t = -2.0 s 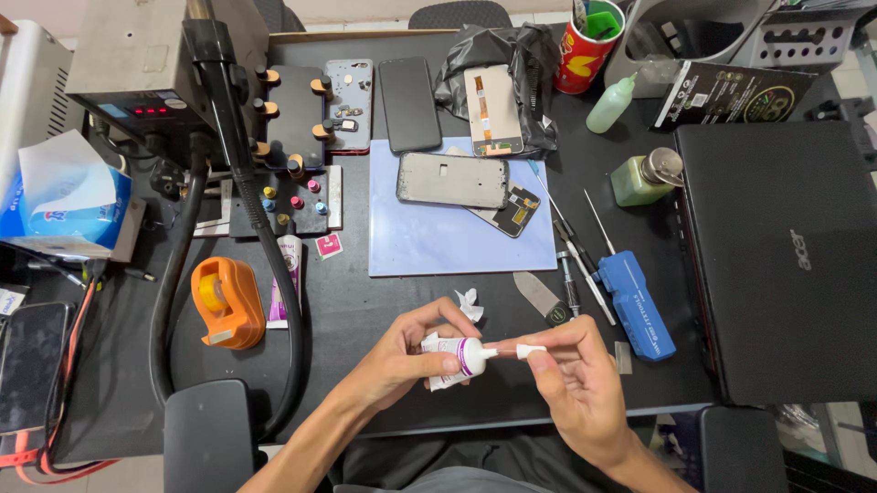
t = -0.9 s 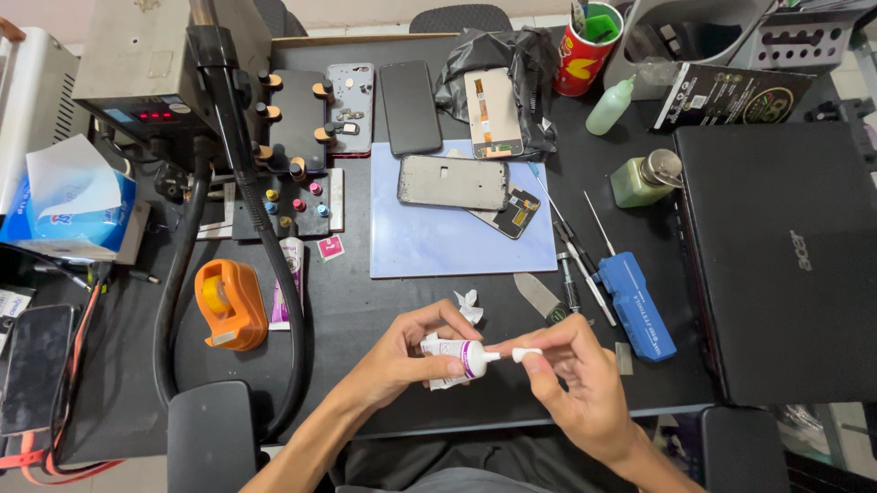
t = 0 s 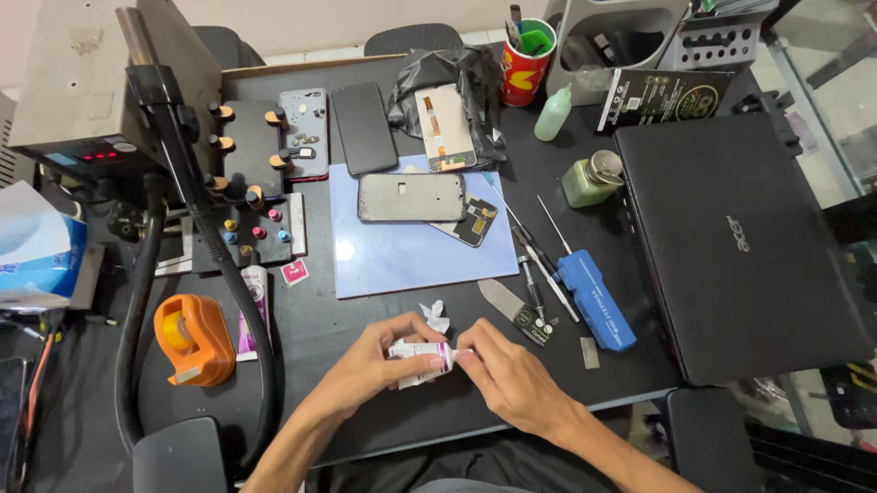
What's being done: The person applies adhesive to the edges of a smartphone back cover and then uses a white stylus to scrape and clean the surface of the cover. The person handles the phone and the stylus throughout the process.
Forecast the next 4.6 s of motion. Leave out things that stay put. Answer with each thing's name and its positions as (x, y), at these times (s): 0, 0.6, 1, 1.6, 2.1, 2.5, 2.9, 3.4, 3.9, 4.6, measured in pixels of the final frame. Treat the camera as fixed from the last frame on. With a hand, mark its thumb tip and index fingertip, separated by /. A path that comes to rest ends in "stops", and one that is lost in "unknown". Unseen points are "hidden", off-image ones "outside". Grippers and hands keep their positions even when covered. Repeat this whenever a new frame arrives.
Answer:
white and purple glue tube: (422, 357) (492, 317) (596, 231) (602, 228) (603, 256) stops
small white glue cap: (460, 355) hidden hidden (636, 228) (626, 260) (619, 285) stops
crumpled white tissue: (434, 316) (434, 316) (434, 316) (416, 310) (314, 269) stops
grey smartphone back cover frame: (411, 197) (411, 197) (411, 197) (411, 197) (411, 197) (411, 197) (404, 196) (415, 295) (418, 333) (429, 342)
left hand: (438, 362)/(438, 352) (456, 378)/(432, 291) (443, 355)/(426, 285) (419, 319)/(415, 302) (333, 290)/(315, 256) (396, 300)/(389, 269) (418, 303)/(411, 276) (433, 293)/(439, 277) (415, 312)/(442, 279) (449, 338)/(449, 297)
right hand: (468, 357)/(472, 356) (525, 319)/(536, 327) (628, 235)/(629, 252) (596, 249)/(636, 236) (556, 275)/(601, 230) (464, 267)/(467, 214) (427, 232)/(427, 167) (429, 338)/(448, 274) (462, 350)/(456, 315) (458, 327)/(459, 321)

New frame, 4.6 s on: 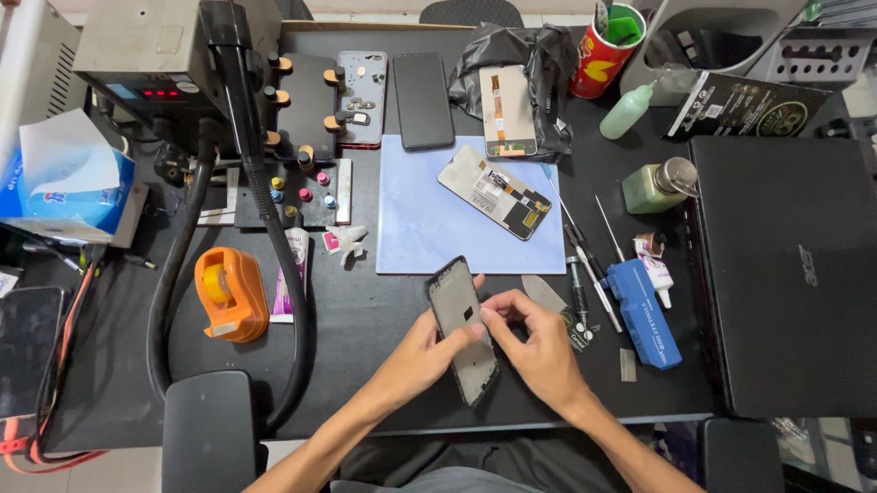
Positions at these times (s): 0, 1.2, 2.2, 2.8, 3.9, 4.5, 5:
grey smartphone back cover frame: (462, 330) (459, 332) (464, 332) (484, 333) (479, 337) (453, 336) (447, 324)
left hand: (478, 328)/(480, 286) (461, 326)/(477, 288) (464, 335)/(478, 287) (492, 347)/(491, 288) (468, 316)/(489, 298) (432, 294)/(473, 299) (424, 284)/(468, 286)
right hand: (486, 317)/(487, 312) (508, 302)/(513, 303) (483, 312)/(483, 307) (493, 319)/(498, 306) (497, 320)/(507, 311) (523, 283)/(521, 293) (494, 287)/(514, 294)

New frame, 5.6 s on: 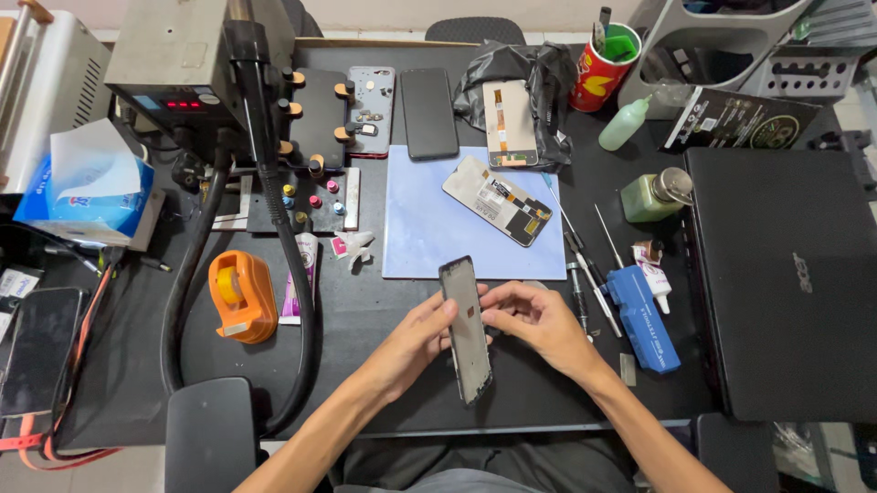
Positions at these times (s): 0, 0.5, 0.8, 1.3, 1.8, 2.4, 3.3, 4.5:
grey smartphone back cover frame: (466, 330) (469, 335) (474, 339) (474, 344) stops
left hand: (452, 301)/(484, 292) (469, 326)/(486, 296) (479, 336)/(488, 301) (481, 345)/(491, 305) (479, 343)/(489, 308) (480, 348)/(490, 310) stops
right hand: (491, 317)/(483, 306) (483, 316)/(486, 314) (483, 320)/(489, 311) (483, 326)/(493, 320) (482, 327)/(493, 323) (482, 329)/(494, 324) stops

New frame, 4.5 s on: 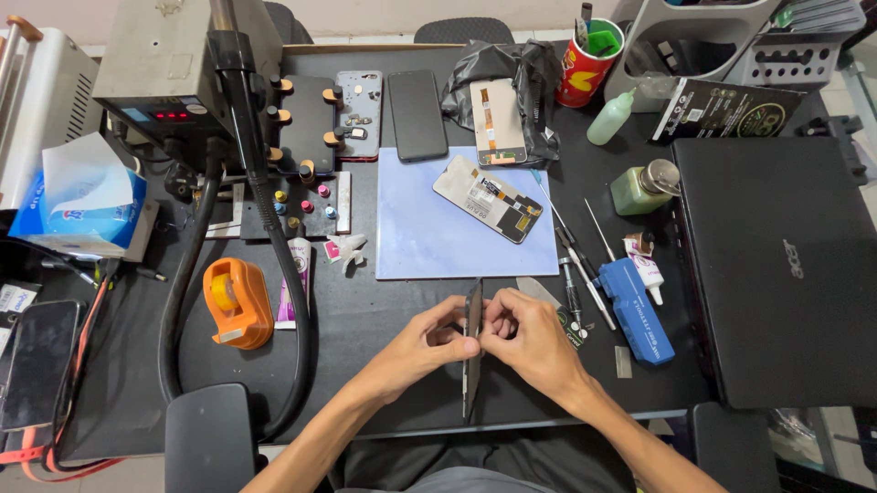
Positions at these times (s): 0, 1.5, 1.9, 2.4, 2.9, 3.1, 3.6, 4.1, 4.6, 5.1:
grey smartphone back cover frame: (471, 349) (472, 349) (471, 344) (448, 327) (452, 325) (454, 328) (452, 323) (461, 330) (470, 339) (473, 345)
left hand: (477, 348)/(487, 314) (477, 350)/(487, 310) (462, 326)/(480, 299) (412, 286)/(469, 289) (421, 290)/(470, 286) (435, 297)/(473, 286) (432, 290)/(468, 281) (449, 309)/(475, 289) (473, 341)/(483, 299) (476, 346)/(488, 306)
right hand: (482, 332)/(494, 328) (482, 330)/(501, 325) (483, 329)/(500, 324) (514, 299)/(521, 314) (496, 306)/(485, 294) (494, 306)/(484, 294) (496, 303)/(494, 290) (486, 313)/(479, 307) (485, 320)/(485, 315) (485, 328)/(494, 320)

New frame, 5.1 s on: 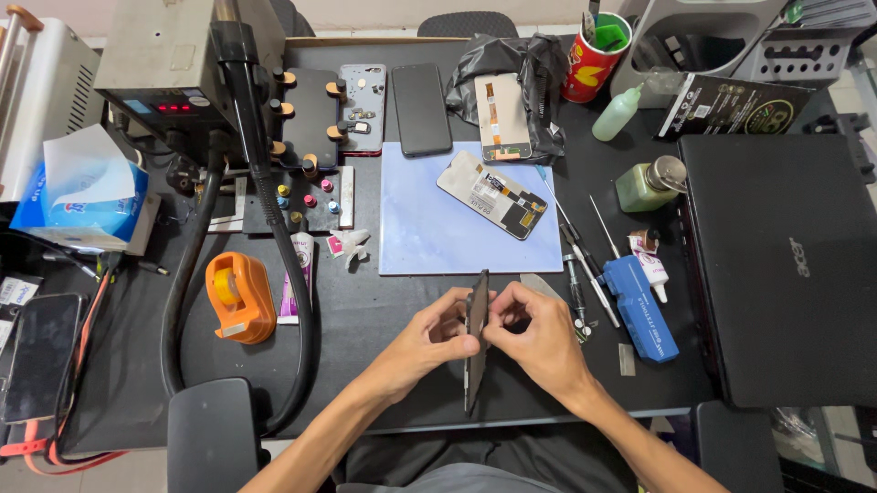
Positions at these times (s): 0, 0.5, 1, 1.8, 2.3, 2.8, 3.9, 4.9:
grey smartphone back cover frame: (476, 341) (444, 317) (435, 318) (456, 332) (446, 354) (440, 323) (448, 338) (447, 338)
white stylus scraper: (593, 279) (593, 279) (593, 279) (579, 249) (576, 265) (595, 288) (531, 372) (537, 371)
left hand: (478, 343)/(491, 302) (417, 272)/(475, 291) (439, 306)/(444, 308) (444, 327)/(439, 291) (418, 363)/(443, 322) (412, 348)/(424, 310) (423, 358)/(466, 321) (423, 363)/(463, 326)
right hand: (488, 324)/(497, 316) (506, 290)/(517, 293) (584, 278)/(594, 272) (579, 271)/(590, 272) (579, 251)/(595, 247) (583, 294)/(566, 281) (512, 378)/(520, 370) (508, 374)/(516, 363)

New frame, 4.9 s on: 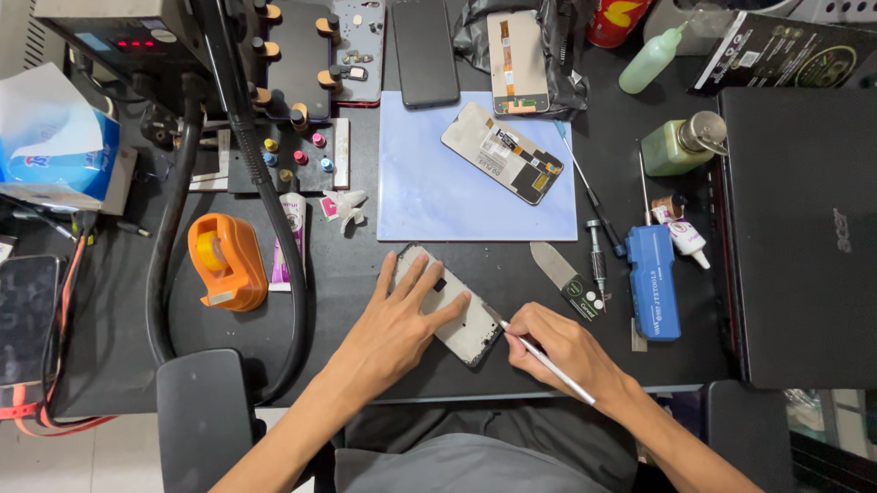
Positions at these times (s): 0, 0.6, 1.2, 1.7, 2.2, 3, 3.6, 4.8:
white stylus scraper: (548, 363) (558, 363) (551, 362) (552, 362) (590, 332) (552, 364) stops
right hand: (510, 343)/(519, 334) (517, 342)/(521, 325) (512, 340)/(520, 326) (513, 341)/(517, 326) (543, 326)/(545, 314) (510, 341)/(517, 330) stops

